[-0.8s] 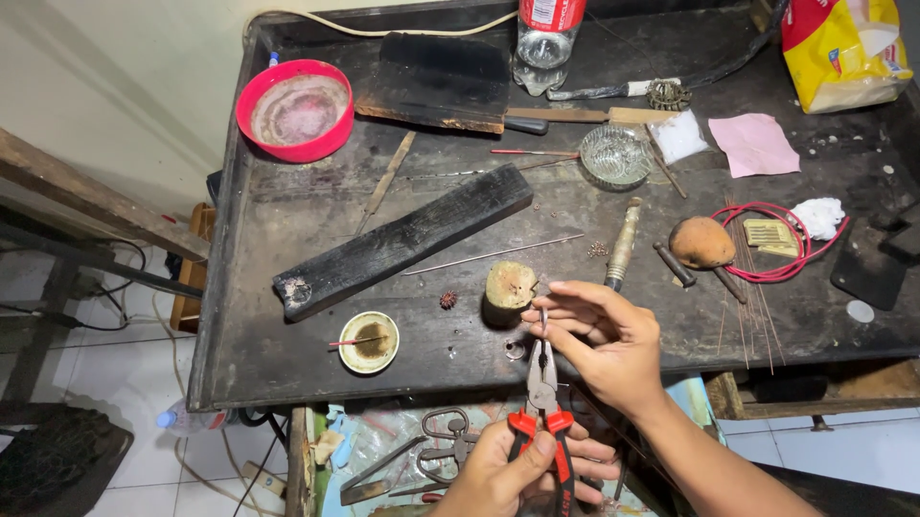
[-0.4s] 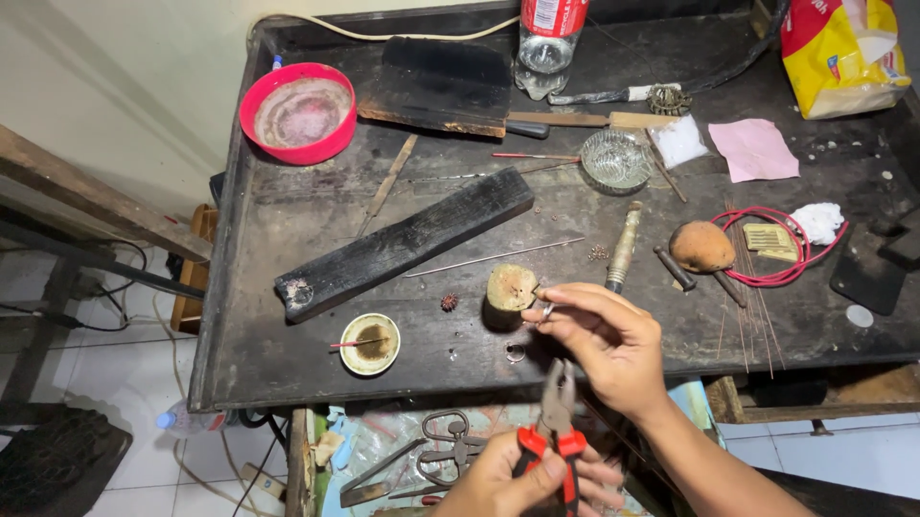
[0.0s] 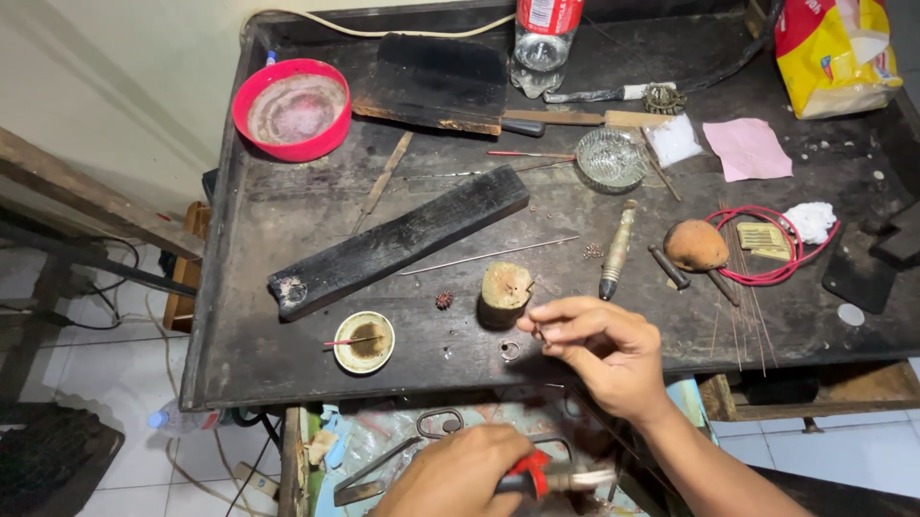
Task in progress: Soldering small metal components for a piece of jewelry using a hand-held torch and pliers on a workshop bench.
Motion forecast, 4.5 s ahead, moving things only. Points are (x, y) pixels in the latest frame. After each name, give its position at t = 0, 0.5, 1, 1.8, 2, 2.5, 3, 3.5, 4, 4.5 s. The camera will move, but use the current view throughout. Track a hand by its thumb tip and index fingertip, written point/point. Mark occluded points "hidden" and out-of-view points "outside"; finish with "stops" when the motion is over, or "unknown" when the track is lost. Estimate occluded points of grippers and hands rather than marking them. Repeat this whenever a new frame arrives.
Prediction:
red-and-black handled pliers: (538, 477) (490, 426) (484, 423) (484, 423) (484, 423) (484, 423) hidden hidden hidden hidden
small metal ring band: (538, 330) (545, 342) (538, 327) (533, 338) (528, 340) (506, 339) (513, 371) (520, 384) (530, 415) (531, 426)
left hand: (513, 499)/(531, 460) (474, 446)/(476, 417) (512, 416)/(516, 403) (504, 399)/(499, 390) (510, 399)/(497, 382) (500, 350)/(505, 336) (503, 375)/(513, 369) (508, 379)/(518, 376) (519, 411)/(519, 416) (520, 422)/(523, 433)
right hand: (546, 342)/(552, 345) (548, 355)/(573, 339) (539, 351)/(546, 303) (545, 356)/(540, 315) (547, 355)/(533, 318) (560, 348)/(548, 325) (553, 353)/(541, 340) (536, 408)/(537, 377) (552, 421)/(552, 412) (554, 436)/(557, 428)

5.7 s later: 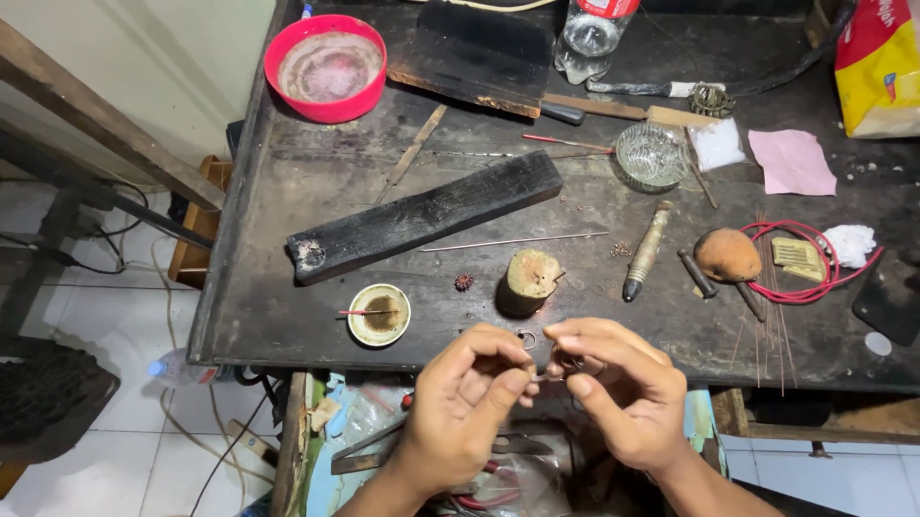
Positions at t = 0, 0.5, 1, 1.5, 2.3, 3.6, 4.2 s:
small metal ring band: (546, 378) (538, 370) (539, 371) (540, 373) (537, 366) (505, 321) (535, 345)
small beaded copper ornament: (569, 359) (549, 356) (550, 358) (550, 360) (549, 358) (595, 329) hidden
left hand: (521, 375)/(523, 361) (527, 371)/(526, 361) (529, 371)/(526, 363) (531, 372)/(526, 365) (529, 362)/(531, 354) (497, 331)/(508, 329) (523, 373)/(529, 362)
right hand: (575, 379)/(562, 351) (557, 365)/(552, 342) (553, 368)/(555, 347) (559, 366)/(555, 355) (553, 372)/(558, 356) (597, 337)/(592, 321) (563, 348)/(564, 328)

